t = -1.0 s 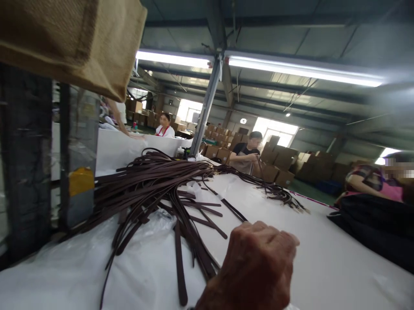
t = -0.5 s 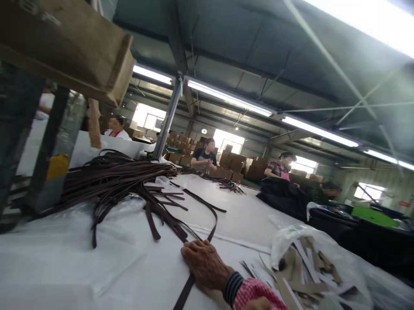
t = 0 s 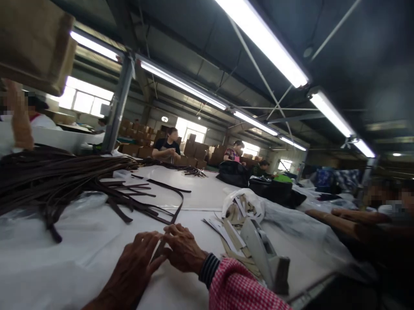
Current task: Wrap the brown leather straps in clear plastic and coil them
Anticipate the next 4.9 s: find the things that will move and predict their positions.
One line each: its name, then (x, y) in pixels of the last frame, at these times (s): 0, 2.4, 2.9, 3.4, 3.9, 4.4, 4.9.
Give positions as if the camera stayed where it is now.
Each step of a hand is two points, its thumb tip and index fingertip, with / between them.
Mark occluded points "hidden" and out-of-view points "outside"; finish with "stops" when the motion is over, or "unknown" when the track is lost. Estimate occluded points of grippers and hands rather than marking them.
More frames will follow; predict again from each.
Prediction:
brown strap in clear plastic sleeve: hidden hidden (218, 160) (218, 160) (218, 160) (218, 160) (197, 192)
left hand: (161, 252)/(165, 239) (180, 270)/(187, 270) (183, 270)/(186, 273) (184, 272)/(185, 274) (180, 260)/(178, 262) (182, 266)/(181, 273) (181, 267)/(181, 271)
right hand: (160, 253)/(159, 242) (178, 225)/(176, 230) (175, 231)/(174, 240) (173, 234)/(172, 241) (174, 232)/(173, 240) (189, 224)/(189, 221) (195, 187)/(196, 187)

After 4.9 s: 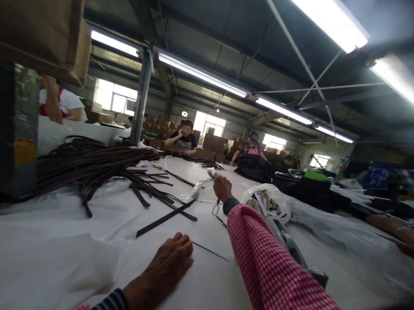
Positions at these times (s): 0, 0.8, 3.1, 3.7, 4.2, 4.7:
left hand: (191, 259)/(190, 263) (218, 297)/(215, 306) unknown
right hand: (208, 178)/(210, 179) (212, 229)/(211, 224) unknown

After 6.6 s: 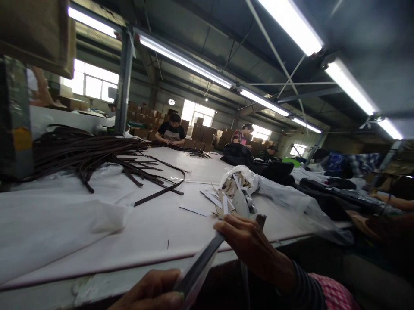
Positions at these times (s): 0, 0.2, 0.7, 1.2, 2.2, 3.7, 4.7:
brown strap in clear plastic sleeve: (207, 254) (205, 232) (211, 226) (216, 221) (195, 242) (193, 217) (194, 199)
right hand: (220, 231)/(216, 238) (216, 206)/(211, 206) unknown

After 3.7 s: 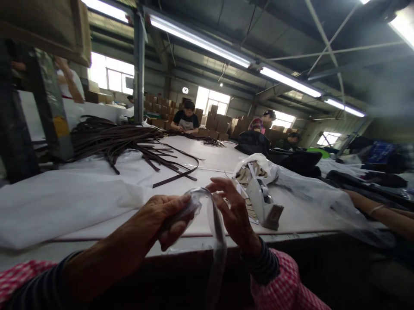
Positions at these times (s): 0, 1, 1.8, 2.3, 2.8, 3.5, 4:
brown strap in clear plastic sleeve: (204, 200) (205, 182) (178, 202) (183, 204) (182, 199) (179, 213) (177, 200)
left hand: (194, 196)/(190, 226) (212, 179)/(208, 184) (176, 184)/(175, 215) (174, 178)/(175, 212) unknown
right hand: (211, 195)/(208, 183) (219, 201)/(209, 220) (202, 192)/(202, 212) (190, 210)/(187, 203) (192, 196)/(194, 198) (190, 219)/(182, 210) (178, 211)/(177, 208)

